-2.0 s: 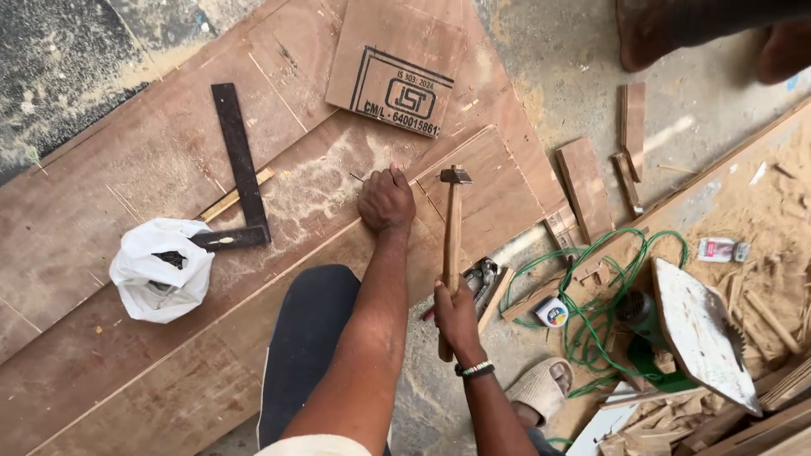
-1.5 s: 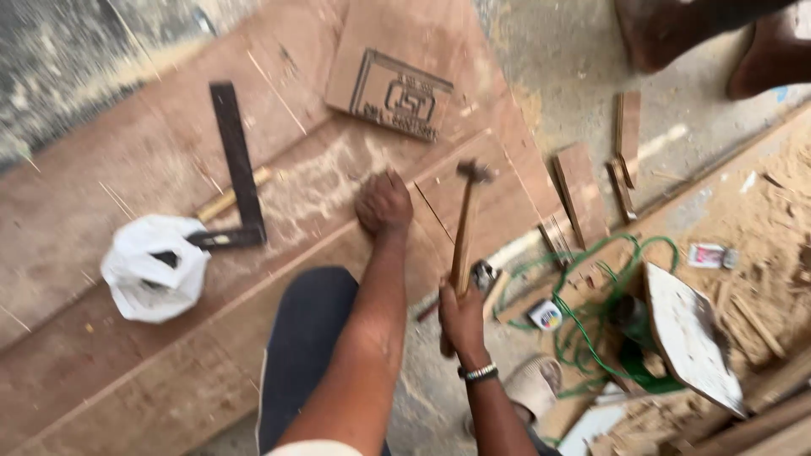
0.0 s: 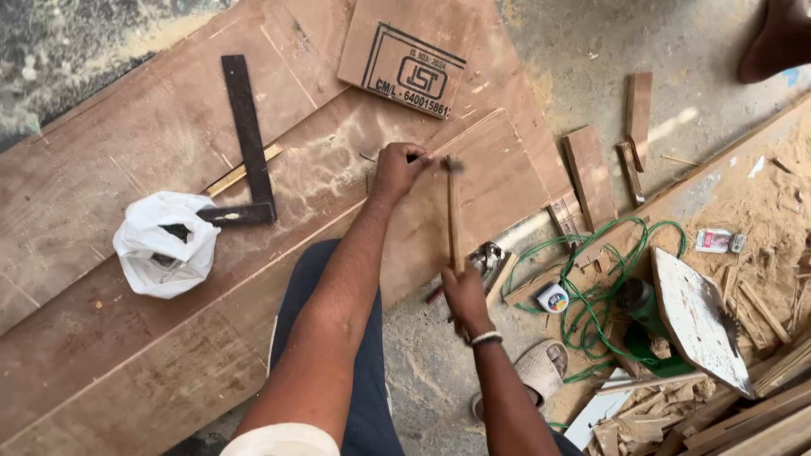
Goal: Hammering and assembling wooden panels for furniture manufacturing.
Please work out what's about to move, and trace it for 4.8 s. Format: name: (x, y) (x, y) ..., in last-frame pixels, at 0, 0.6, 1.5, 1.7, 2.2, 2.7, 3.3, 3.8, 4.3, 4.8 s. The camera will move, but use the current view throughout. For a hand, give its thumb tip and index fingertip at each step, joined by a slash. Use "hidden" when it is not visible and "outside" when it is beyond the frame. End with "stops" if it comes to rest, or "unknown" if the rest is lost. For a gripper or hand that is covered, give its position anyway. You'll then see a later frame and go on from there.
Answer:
wooden-handled hammer: (455, 228) (465, 218) (472, 219) (482, 233) (487, 224) (510, 206) (540, 293) (536, 322) (524, 311) (522, 322)
left hand: (432, 158)/(430, 155) (432, 159)/(427, 159) (428, 162)/(422, 164) (434, 160)/(426, 156) (399, 157)/(392, 169) (396, 161)/(391, 169) (395, 154)/(391, 165) (389, 154)/(384, 161) (321, 249)/(304, 235) (129, 267)/(112, 263)
right hand: (458, 269)/(459, 265) (450, 261)/(452, 258) (461, 264)/(460, 264) (460, 276)/(460, 272) (460, 279)/(460, 272) (471, 264)/(469, 261) (567, 334)/(569, 311) (570, 351)/(566, 331) (553, 336)/(551, 321) (535, 343)/(544, 339)

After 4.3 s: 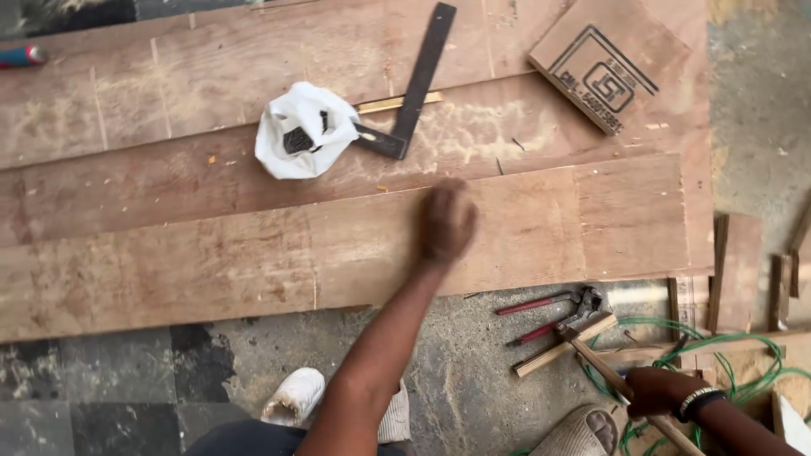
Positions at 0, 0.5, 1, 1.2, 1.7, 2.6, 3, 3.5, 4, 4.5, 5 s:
wooden-handled hammer: (611, 376) (609, 388) (625, 376) (628, 375) (648, 382) (773, 405) outside (734, 345) (702, 334) (711, 383) (711, 416)
long layered plywood panel: (329, 253) (329, 253) (329, 253) (329, 253) (329, 253) (403, 179) (428, 168) (461, 188) (466, 184) (474, 186) (476, 192)
left hand: (472, 204)/(465, 186) (319, 150)/(310, 142) (508, 138)/(523, 125) (506, 120)/(503, 126) (570, 166)/(575, 170) (663, 127)/(648, 126) (680, 125)/(665, 122) (681, 119)/(667, 120) (685, 114)/(670, 114) stops
right hand: (634, 415)/(636, 402) (614, 409)/(624, 413) (625, 399)/(628, 397) (618, 398)/(620, 396) (617, 395)/(619, 395) (688, 393)/(668, 393) outside (651, 320)/(645, 303) (626, 311)/(620, 297) (621, 346)/(622, 333) (607, 306)/(600, 293)

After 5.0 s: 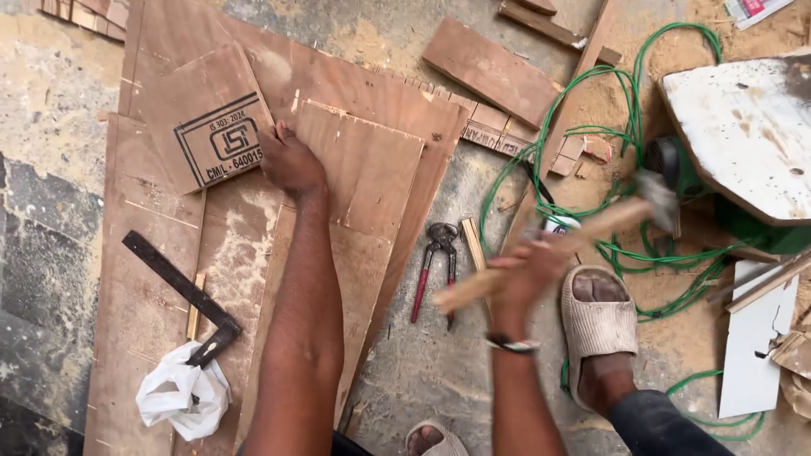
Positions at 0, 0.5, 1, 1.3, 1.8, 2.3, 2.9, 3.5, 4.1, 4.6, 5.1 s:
wooden-handled hammer: (577, 238) (432, 230) (487, 276) (475, 307) (475, 307) (475, 307) (475, 307) (475, 307) (463, 305) (495, 280) (472, 239)
long layered plywood panel: (323, 285) (324, 286) (303, 303) (301, 323) (299, 384) (310, 355) (309, 375) (276, 361) (295, 323) (310, 292) (293, 298)
left hand: (278, 121)/(280, 131) (276, 120)/(275, 132) (294, 126)/(290, 128) (447, 260)/(447, 265) (456, 365)/(439, 352) (400, 320)/(337, 307) (367, 361)/(323, 321) (303, 343)/(268, 337) (293, 350)/(263, 333) (317, 298)/(289, 282) (313, 273)/(283, 266)
right hand: (454, 241)/(445, 234) (425, 249)/(415, 246) (492, 288)/(504, 295) (491, 150)/(512, 132) (384, 130)/(420, 121) (350, 129)/(386, 112) (359, 131)/(404, 104) (320, 147)/(318, 137) (468, 253)/(503, 260) (477, 230)/(495, 217) (514, 215)/(522, 200)

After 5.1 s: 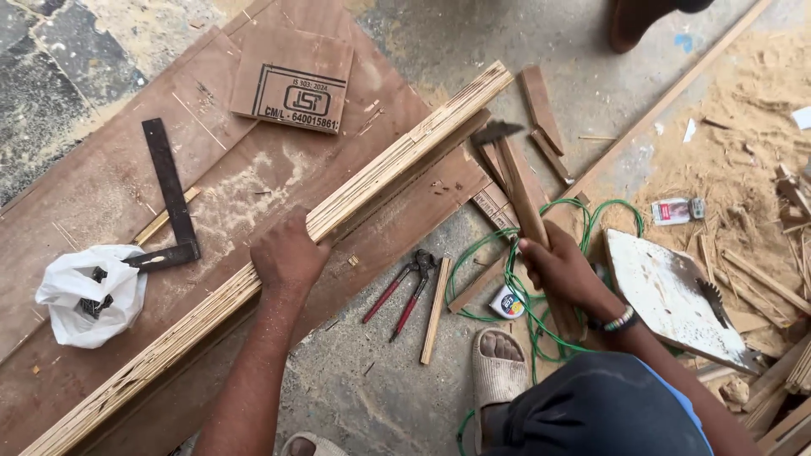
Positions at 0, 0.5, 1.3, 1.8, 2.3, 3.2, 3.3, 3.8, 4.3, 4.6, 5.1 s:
wooden-handled hammer: (531, 222) (549, 134) (608, 94) outside (589, 91) (591, 126) (592, 170) (557, 266) (564, 269) stops
long layered plywood panel: (260, 266) (288, 255) (294, 239) (299, 246) (304, 240) (301, 232) (306, 228) (289, 244) (255, 267) (260, 276) (267, 323)
left hand: (326, 237)/(301, 218) (427, 161)/(390, 148) (423, 159)/(393, 140) (425, 163)/(395, 147) (428, 161)/(398, 146) (422, 158)/(394, 141) (424, 158)/(394, 142) (422, 161)/(392, 144) (419, 156)/(390, 141) (421, 159)/(389, 146) (382, 271)/(372, 214)
right hand: (524, 249)/(528, 245) (555, 176)/(572, 161) (593, 137)/(604, 133) (611, 158)/(615, 153) (587, 142)/(596, 124) (583, 168)/(589, 161) (579, 200)/(592, 188) (547, 240)/(563, 216) (495, 57)/(500, 79) (497, 61)/(497, 83) (532, 108)/(542, 142)

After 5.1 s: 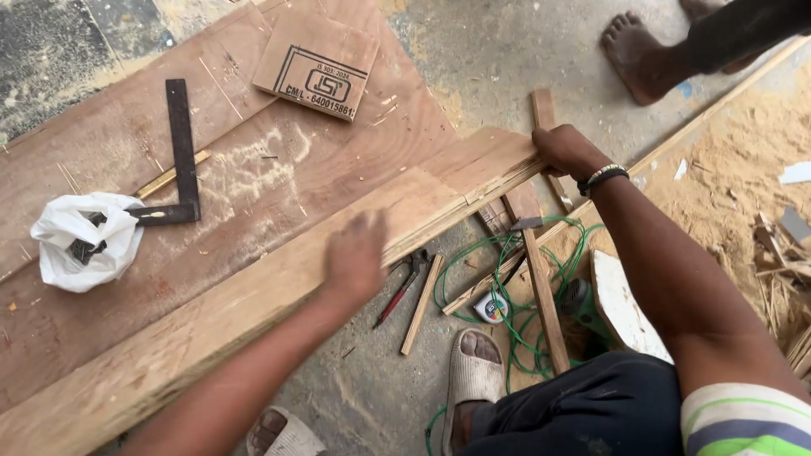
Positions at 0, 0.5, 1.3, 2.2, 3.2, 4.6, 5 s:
wooden-handled hammer: (542, 294) (542, 294) (542, 294) (542, 294) (542, 294) (372, 244) (391, 264)
long layered plywood panel: (260, 304) (239, 309) (222, 305) (200, 314) (300, 250) (241, 260) (241, 260)
small dark nail: (269, 157) (269, 157) (269, 157) (269, 157) (269, 157) (269, 157) (296, 150)
left hand: (379, 267)/(377, 210) (334, 283)/(337, 253) (295, 255)/(240, 228) (274, 228)/(255, 232) (286, 237)/(275, 229) (281, 203)/(280, 211) (282, 211)/(276, 209)
right hand: (538, 132)/(543, 166) (487, 148)/(488, 168) (463, 193)/(476, 179) (425, 156)/(448, 153) (549, 283)/(561, 282) (370, 271)/(383, 256) (386, 285)/(399, 279)

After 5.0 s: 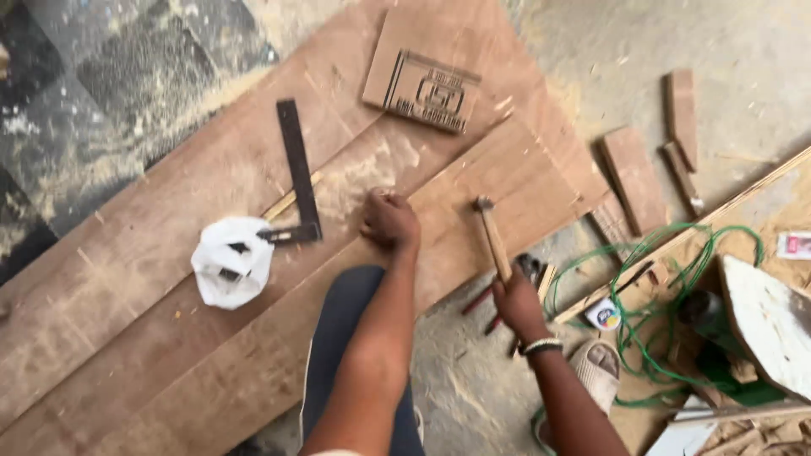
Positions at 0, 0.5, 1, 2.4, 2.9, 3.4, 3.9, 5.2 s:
wooden-handled hammer: (498, 253) (491, 257) (509, 277) (550, 187) (536, 174) (536, 200) (517, 206) (564, 204)
small dark nail: (413, 149) (448, 138) (485, 127) (502, 119) (503, 119) hidden hidden hidden
left hand: (391, 194)/(384, 190) (376, 175)/(374, 170) (487, 130)/(484, 127) (505, 123)/(498, 119) (506, 123)/(498, 119) (492, 158)/(474, 125) (476, 160)/(452, 156) (474, 160)/(450, 155)
right hand: (492, 273)/(503, 265) (492, 272)/(500, 271) (500, 280)/(496, 276) (535, 204)/(534, 206) (525, 199)/(538, 188) (531, 222)/(530, 207) (513, 221)/(513, 215) (519, 214)/(520, 210)

